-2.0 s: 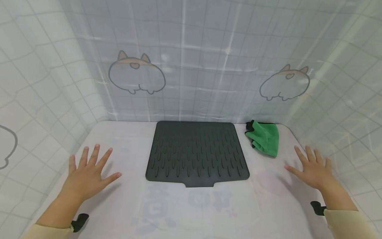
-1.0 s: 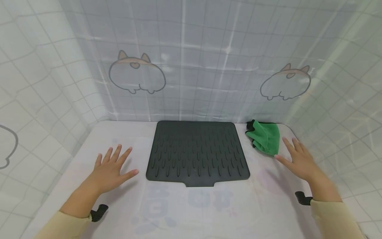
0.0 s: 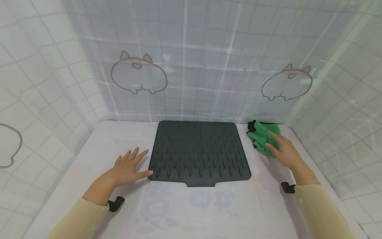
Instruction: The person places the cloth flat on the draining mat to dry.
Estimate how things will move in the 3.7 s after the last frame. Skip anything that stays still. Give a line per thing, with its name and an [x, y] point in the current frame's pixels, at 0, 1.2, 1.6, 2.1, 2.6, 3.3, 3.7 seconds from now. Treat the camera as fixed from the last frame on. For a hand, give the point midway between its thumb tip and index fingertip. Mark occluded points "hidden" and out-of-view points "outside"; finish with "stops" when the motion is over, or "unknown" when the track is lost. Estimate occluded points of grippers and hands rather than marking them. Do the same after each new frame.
green cloth with black trim: [265, 137] [264, 137] [264, 137] [262, 136] [260, 135] [260, 131] [256, 124]
right hand: [265, 138] [260, 141] [262, 141] [264, 134] [266, 127] [267, 113] [263, 104]

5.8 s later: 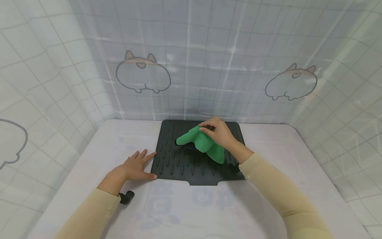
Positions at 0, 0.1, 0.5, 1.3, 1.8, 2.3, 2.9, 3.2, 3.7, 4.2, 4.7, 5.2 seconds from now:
green cloth with black trim: [204, 143] [203, 144] [200, 147] [200, 148] [202, 148] [202, 148] [202, 148] [202, 148] [202, 148] [202, 148] [203, 150] [204, 144]
right hand: [194, 128] [193, 131] [191, 138] [192, 139] [201, 135] [213, 139] [222, 143] [225, 144] [226, 146] [222, 150] [219, 150] [225, 139]

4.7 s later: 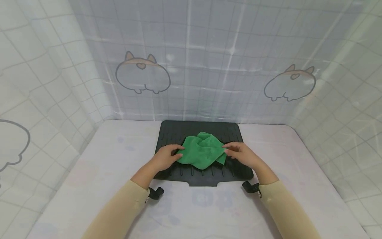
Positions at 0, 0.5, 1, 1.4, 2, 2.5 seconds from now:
left hand: [178, 153] [174, 142] [169, 148] [167, 149] [171, 139] [175, 139]
right hand: [219, 151] [224, 139] [222, 144] [224, 143] [229, 153] [226, 147]

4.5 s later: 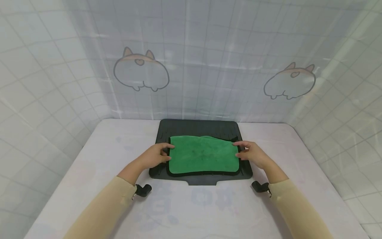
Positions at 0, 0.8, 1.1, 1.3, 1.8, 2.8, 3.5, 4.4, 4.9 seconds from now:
green cloth with black trim: [203, 155] [203, 156] [204, 155] [203, 155] [204, 155] [203, 157] [203, 154] [203, 150] [203, 146]
left hand: [167, 153] [166, 141] [168, 140] [167, 147] [164, 156] [170, 149] [166, 146] [166, 136] [167, 128]
right hand: [230, 150] [232, 144] [231, 145] [233, 147] [233, 158] [223, 151] [226, 140] [225, 138] [225, 128]

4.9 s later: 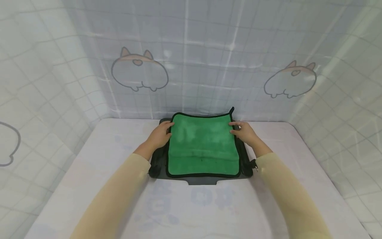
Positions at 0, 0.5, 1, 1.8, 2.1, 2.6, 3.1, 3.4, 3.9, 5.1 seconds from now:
left hand: [167, 128] [169, 133] [169, 132] [172, 144] [171, 149] [169, 154] [169, 161] [169, 163] [167, 164] [169, 160]
right hand: [224, 128] [223, 132] [224, 133] [224, 139] [225, 143] [226, 148] [228, 157] [228, 161] [230, 162] [227, 160]

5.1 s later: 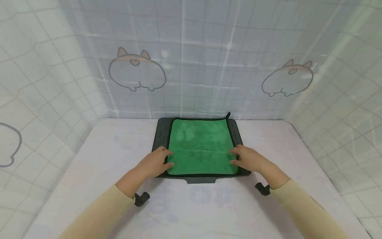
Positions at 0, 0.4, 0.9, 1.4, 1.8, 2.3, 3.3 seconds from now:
left hand: [168, 160] [185, 159] unknown
right hand: [225, 159] [203, 155] [207, 166] [215, 158] [212, 148] [216, 150] [216, 130]

